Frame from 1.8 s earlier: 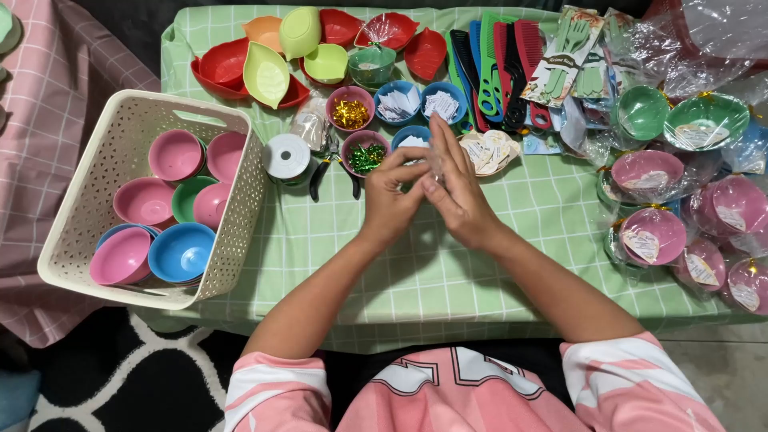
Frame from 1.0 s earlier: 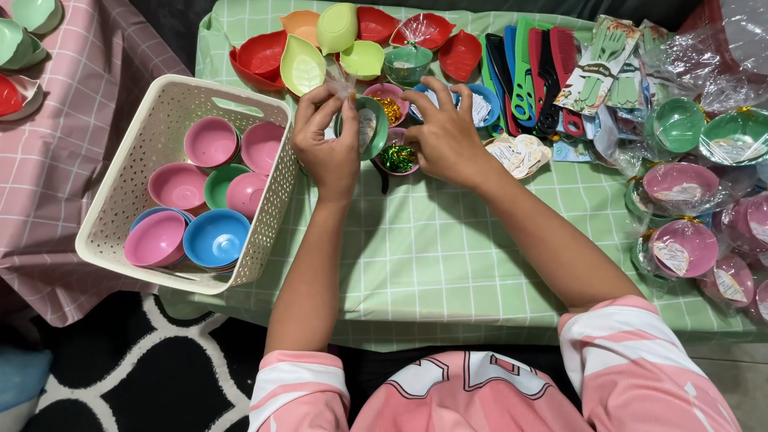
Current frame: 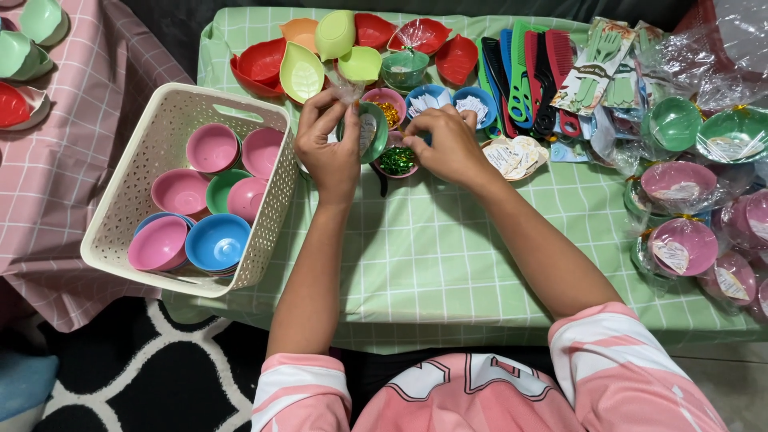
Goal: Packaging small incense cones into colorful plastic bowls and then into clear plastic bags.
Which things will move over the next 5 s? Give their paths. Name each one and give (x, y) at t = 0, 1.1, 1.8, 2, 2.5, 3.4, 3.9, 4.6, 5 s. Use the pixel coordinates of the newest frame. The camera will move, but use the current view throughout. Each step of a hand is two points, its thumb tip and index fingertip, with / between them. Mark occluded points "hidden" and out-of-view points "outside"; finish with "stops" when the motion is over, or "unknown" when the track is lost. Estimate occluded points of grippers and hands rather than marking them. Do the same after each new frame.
green bowl wrapped in a clear bag: (365, 131) (464, 203) (465, 205) (462, 198) (463, 197) (447, 220) (458, 193) stops
gold twist tie: (402, 134) (479, 172) (476, 174) (472, 166) (469, 167) (458, 190) (467, 167) (469, 175) (466, 179)
left hand: (351, 104)/(355, 97) (469, 176)/(473, 166) (472, 176)/(461, 160) (466, 168)/(457, 159) (464, 166)/(459, 159) (468, 197)/(451, 167) (458, 161)/(463, 153) (468, 166)/(475, 161) (463, 171)/(465, 169)
right hand: (407, 144)/(407, 143) (477, 168)/(484, 163) (475, 176)/(479, 162) (479, 167)/(478, 159) (476, 167)/(481, 158) (464, 205)/(461, 187) (476, 172)/(478, 170) (474, 172)/(478, 167) (480, 175)/(476, 174)

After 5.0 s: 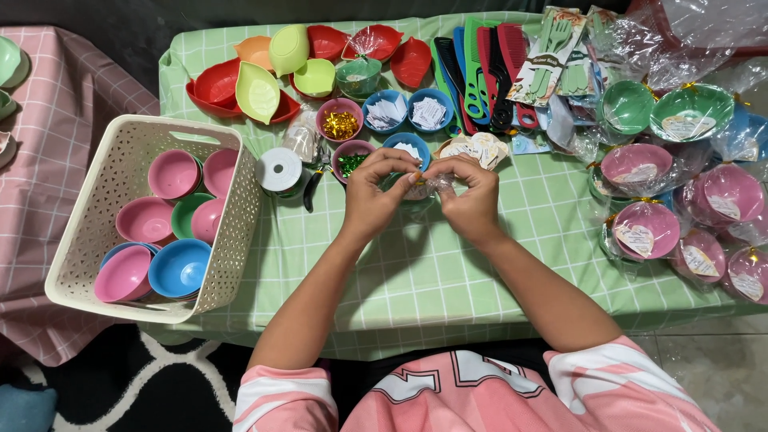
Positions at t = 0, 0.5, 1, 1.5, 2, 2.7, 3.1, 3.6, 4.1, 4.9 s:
green bowl wrapped in a clear bag: (414, 192) (413, 191) (425, 192) (436, 193) (447, 193) (426, 197) (429, 205) (430, 201) (429, 207) (426, 217)
gold twist tie: (419, 182) (435, 175) (437, 185) (455, 172) hidden hidden hidden (429, 173) hidden hidden
left hand: (417, 175)/(417, 172) (432, 176)/(438, 174) (431, 190)/(437, 194) (463, 198)/(462, 180) (435, 176)/(435, 165) (421, 171)/(419, 165) (430, 178)/(424, 178) (420, 171)/(416, 176) (402, 156)/(401, 156) (416, 169)/(414, 171)
right hand: (433, 177)/(426, 177) (436, 176)/(438, 168) (440, 182)/(441, 176) (458, 162)/(459, 155) (434, 164)/(436, 142) (429, 167)/(431, 169) (441, 153)/(435, 154) (427, 173)/(468, 105) (419, 181)/(423, 176) (414, 193)/(418, 188)

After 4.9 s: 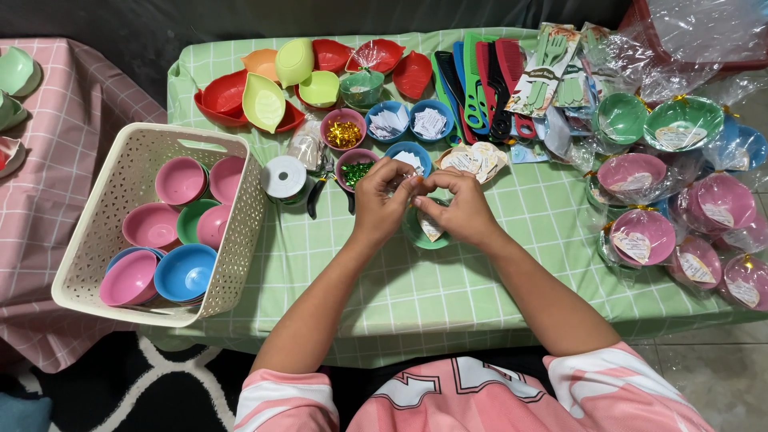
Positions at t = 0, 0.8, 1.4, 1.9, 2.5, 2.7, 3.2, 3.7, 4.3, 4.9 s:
green bowl wrapped in a clear bag: (428, 224) (432, 227) (565, 222) (712, 207) (688, 205) stops
gold twist tie: hidden hidden hidden (745, 188) (704, 183) stops
clear plastic bag: hidden hidden hidden hidden hidden hidden (692, 17) (623, 8) (458, 184) (432, 185)
left hand: (419, 176)/(417, 178) (425, 181)/(410, 156) (403, 170)/(410, 162) (415, 185)/(417, 186) (414, 185)/(416, 186) (414, 187)/(416, 186) (411, 185)/(413, 185) (412, 185)/(413, 186) (420, 190)/(425, 173) (411, 176)/(406, 166)
right hand: (417, 200)/(420, 196) (419, 201)/(425, 199) (571, 192)/(574, 191) (765, 188)/outside outside outside (710, 42)/outside outside (502, 174)/(481, 172) (456, 159)/(453, 150)

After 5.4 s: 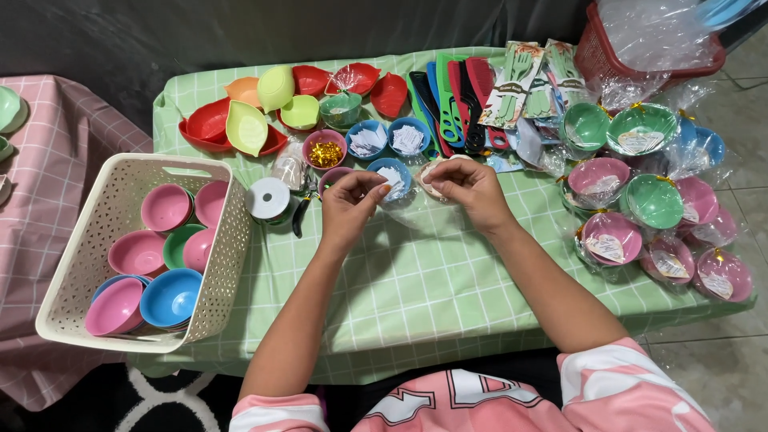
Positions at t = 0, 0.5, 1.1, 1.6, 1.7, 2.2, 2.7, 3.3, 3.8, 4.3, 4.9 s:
clear plastic bag: (414, 206) (406, 226) (434, 253) (430, 256) (429, 256) (433, 249) (442, 247) (450, 244) (434, 251) (447, 244) (457, 248)
blue plastic bowl: (172, 298) (172, 298) (172, 298) (172, 298) (172, 298) (172, 298) (172, 296) (178, 250) (406, 170) (418, 176) (427, 179)
left hand: (388, 186)/(383, 178) (379, 182)/(373, 176) (413, 209)/(408, 208) (412, 217)/(404, 218) (413, 216)/(402, 221) (390, 196)/(388, 187) (178, 278)/(137, 252) (135, 244)/(140, 249) (379, 167)/(374, 181) (393, 180)/(386, 195) (418, 200)/(406, 152)
right hand: (429, 184)/(430, 171) (418, 232)/(416, 156) (422, 203)/(421, 197) (425, 198)/(429, 211) (428, 199)/(434, 213) (435, 189)/(433, 198) (445, 187)/(443, 194) (439, 195)/(436, 203) (431, 209)/(429, 217) (438, 188)/(436, 185) (446, 180)/(442, 150)

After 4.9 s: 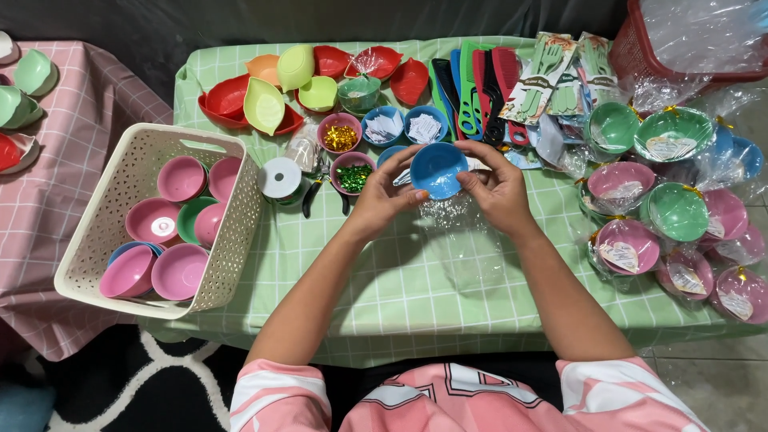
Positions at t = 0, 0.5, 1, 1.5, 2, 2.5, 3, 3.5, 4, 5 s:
clear plastic bag: (463, 242) (451, 230) (455, 226) (421, 208) (427, 207) (432, 213) (448, 232) (448, 235) (440, 239) (438, 238)
blue plastic bowl: (439, 170) (440, 174) (446, 177) (401, 147) (412, 155) (422, 163) (446, 183) (445, 182) (436, 188) (432, 192)
heart-shaped paper tag: hidden hidden hidden hidden (466, 173) (496, 151) (474, 157) (440, 177) (433, 184) (428, 188)
left hand: (428, 191)/(420, 142) (422, 181)/(418, 147) (420, 174)/(429, 148) (381, 156)/(378, 120) (391, 166)/(390, 132) (402, 171)/(403, 139) (427, 189)/(433, 155) (425, 186)/(431, 156) (413, 183)/(417, 172) (413, 177)/(422, 165)
right hand: (458, 173)/(457, 142) (459, 166)/(456, 151) (462, 161)/(466, 160) (458, 162)/(463, 149) (459, 177)/(467, 167) (506, 141)/(513, 117) (464, 166)/(468, 166) (466, 167)/(456, 146) (454, 171)/(441, 148) (455, 169)/(457, 182)

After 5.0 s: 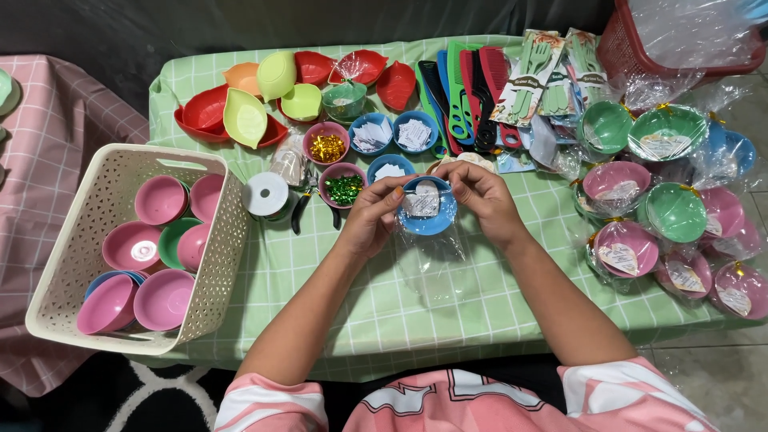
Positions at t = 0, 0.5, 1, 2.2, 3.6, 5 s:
clear plastic bag: (434, 252) (419, 242) (446, 251) (447, 242) (420, 244) (435, 193)
blue plastic bowl: (426, 205) (418, 204) (433, 211) (437, 204) (420, 231) (428, 192)
heart-shaped paper tag: (421, 200) (416, 198) (429, 210) (426, 208) (410, 235) (421, 187)
left hand: (405, 189)/(414, 175) (400, 176)/(405, 175) (415, 191)/(414, 198) (408, 190)/(402, 192) (404, 185)/(398, 186) (435, 223)/(414, 161)
right hand: (449, 180)/(452, 193) (440, 187)/(428, 178) (457, 174)/(450, 188) (446, 177)/(437, 174) (445, 195)/(449, 198) (455, 188)/(460, 188)

